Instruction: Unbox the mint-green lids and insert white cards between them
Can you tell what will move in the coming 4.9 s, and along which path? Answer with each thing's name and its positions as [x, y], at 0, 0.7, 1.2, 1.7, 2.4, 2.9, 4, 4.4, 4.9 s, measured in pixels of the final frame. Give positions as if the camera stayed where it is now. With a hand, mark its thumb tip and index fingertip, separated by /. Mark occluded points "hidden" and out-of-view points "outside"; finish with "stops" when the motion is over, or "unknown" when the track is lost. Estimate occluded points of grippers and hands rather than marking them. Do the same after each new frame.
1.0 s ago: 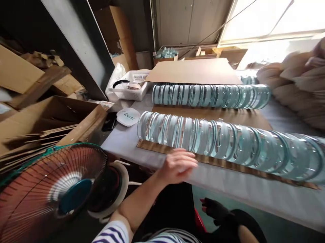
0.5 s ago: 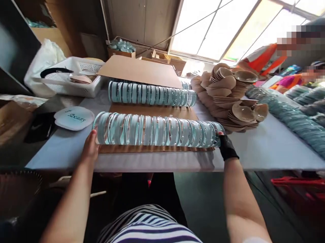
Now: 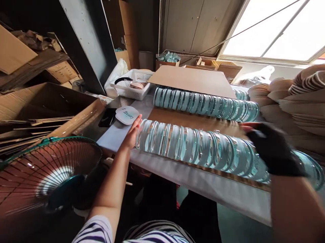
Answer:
row of mint-green lids: [208, 148] [191, 146] [203, 148] [207, 151] [209, 150] [206, 151] [203, 153] [190, 152] [206, 149]
left hand: [139, 125]/[141, 117] [143, 126]/[145, 119] [143, 125]/[146, 117] [155, 130]/[158, 125] [153, 128]/[158, 125] [173, 136]/[173, 128] [187, 148]/[191, 136] [186, 147]/[195, 133] [184, 142]/[185, 133]
right hand: [242, 129]/[240, 128] [150, 121]/[152, 119] [145, 155]/[146, 156] [165, 122]/[166, 123] [156, 161]/[158, 163] [178, 125]/[177, 127] unknown

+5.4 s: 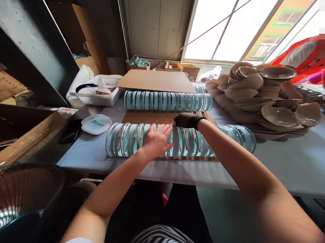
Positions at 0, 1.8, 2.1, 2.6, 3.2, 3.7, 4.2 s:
row of mint-green lids: [179, 142] [167, 145] [168, 146] [166, 145] [163, 145] [161, 144] [158, 142]
right hand: [178, 124]/[177, 125] [248, 141]/[243, 139] [179, 125]/[175, 123] [177, 128]/[174, 129] [191, 144]/[188, 142] [190, 129]/[187, 129] [194, 166]/[191, 164]

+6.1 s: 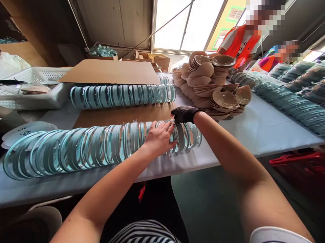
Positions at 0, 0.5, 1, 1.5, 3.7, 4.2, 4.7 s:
row of mint-green lids: [121, 143] [118, 144] [116, 143] [119, 144] [132, 136] stops
stack of white printed cards: hidden hidden hidden hidden [27, 131] outside [111, 150]
left hand: [176, 139]/[174, 124] [176, 140]/[174, 124] [175, 140]/[174, 125] [190, 141]/[187, 123] [39, 132]/outside outside [92, 161]/[90, 146]
right hand: [176, 119]/[171, 116] [178, 122]/[175, 122] [180, 159]/[178, 156] [187, 118]/[180, 117] unknown

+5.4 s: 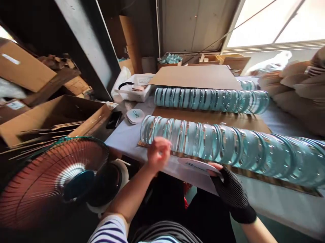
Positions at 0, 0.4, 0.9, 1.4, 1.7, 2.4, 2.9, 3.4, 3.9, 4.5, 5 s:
stack of white printed cards: [199, 167] [204, 169] [197, 172] [203, 172] [215, 178] [207, 167] [243, 154] outside outside outside outside
left hand: [164, 141]/[165, 137] [135, 108]/[133, 104] [185, 172]/[188, 173] [191, 176]/[189, 172] [206, 184]/[204, 185] [199, 168]/[199, 165] [242, 159]/[230, 150] outside outside outside outside/[316, 128]
right hand: [211, 169]/[208, 162] [216, 167]/[217, 167] [218, 171]/[206, 167] [225, 192]/[207, 178] [233, 190]/[214, 176] [238, 184]/[233, 165] outside outside outside outside outside

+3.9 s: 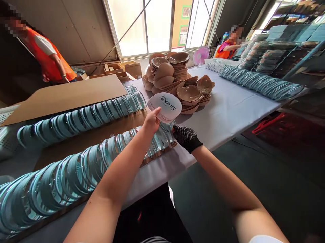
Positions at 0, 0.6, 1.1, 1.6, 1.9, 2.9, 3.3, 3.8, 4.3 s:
stack of white printed cards: [165, 107] [164, 106] [151, 115] [151, 111] [150, 110] [148, 118] [131, 113] stops
white printed card: hidden hidden [193, 113] [161, 133] [163, 133] hidden hidden hidden hidden
white printed card: hidden hidden hidden hidden hidden hidden [170, 151] [158, 154] [150, 138]
left hand: [160, 108]/[161, 104] [162, 109]/[161, 106] [148, 117]/[147, 114] [147, 113]/[145, 108] [147, 113]/[143, 109] [145, 121]/[145, 119] [127, 116]/[126, 111] [128, 118]/[125, 114] [128, 118]/[124, 114]
right hand: [175, 131]/[175, 132] [184, 114]/[183, 114] [194, 121]/[195, 120] [167, 136]/[169, 131] [167, 138]/[170, 137] [161, 120]/[166, 107] [177, 159]/[181, 151] [165, 155]/[167, 146] [155, 148]/[159, 143]

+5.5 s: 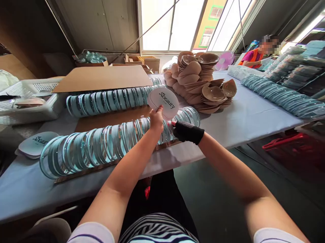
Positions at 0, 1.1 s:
stack of white printed cards: [163, 102] [159, 112]
left hand: [162, 105]/[162, 104] [158, 117]/[157, 116]
right hand: [171, 122]/[177, 132] [173, 118]/[177, 109]

